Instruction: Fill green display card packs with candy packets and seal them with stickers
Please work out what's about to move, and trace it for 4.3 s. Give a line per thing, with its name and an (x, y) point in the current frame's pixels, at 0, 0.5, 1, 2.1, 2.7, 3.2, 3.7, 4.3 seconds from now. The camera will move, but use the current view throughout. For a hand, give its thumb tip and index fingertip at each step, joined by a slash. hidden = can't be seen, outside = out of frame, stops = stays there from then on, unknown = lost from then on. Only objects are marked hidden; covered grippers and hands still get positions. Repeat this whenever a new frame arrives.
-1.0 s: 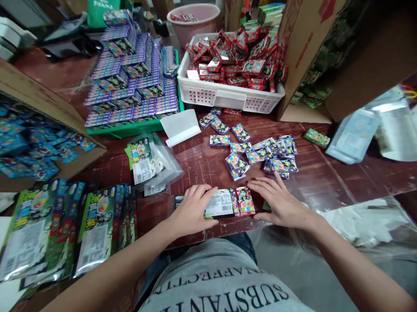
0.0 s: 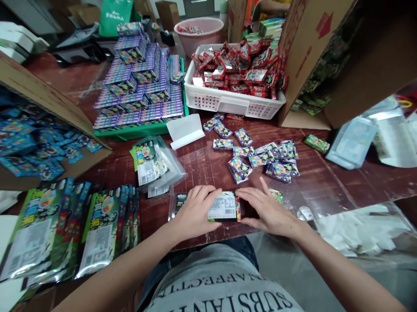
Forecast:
green display card pack: (206, 206) (206, 207) (214, 197) (204, 209) (207, 208) (200, 206) stops
green candy packet: (274, 198) (247, 209) (223, 179) hidden hidden hidden hidden hidden
white sticker sheet: (186, 131) (186, 131) (186, 131) (186, 131) (186, 131) (185, 132) (193, 146) (195, 152)
left hand: (217, 223)/(222, 191) (215, 223)/(219, 192) (223, 212)/(208, 179) (192, 178)/(194, 176) (200, 181)/(201, 181) (189, 161)/(191, 158) (185, 141)/(178, 129) (181, 139)/(184, 145)
right hand: (244, 221)/(236, 195) (256, 223)/(244, 196) (236, 209)/(235, 179) (217, 182)/(214, 173) (216, 178)/(216, 180) (195, 123)/(197, 115) (218, 160)/(209, 145) (202, 139)/(204, 144)

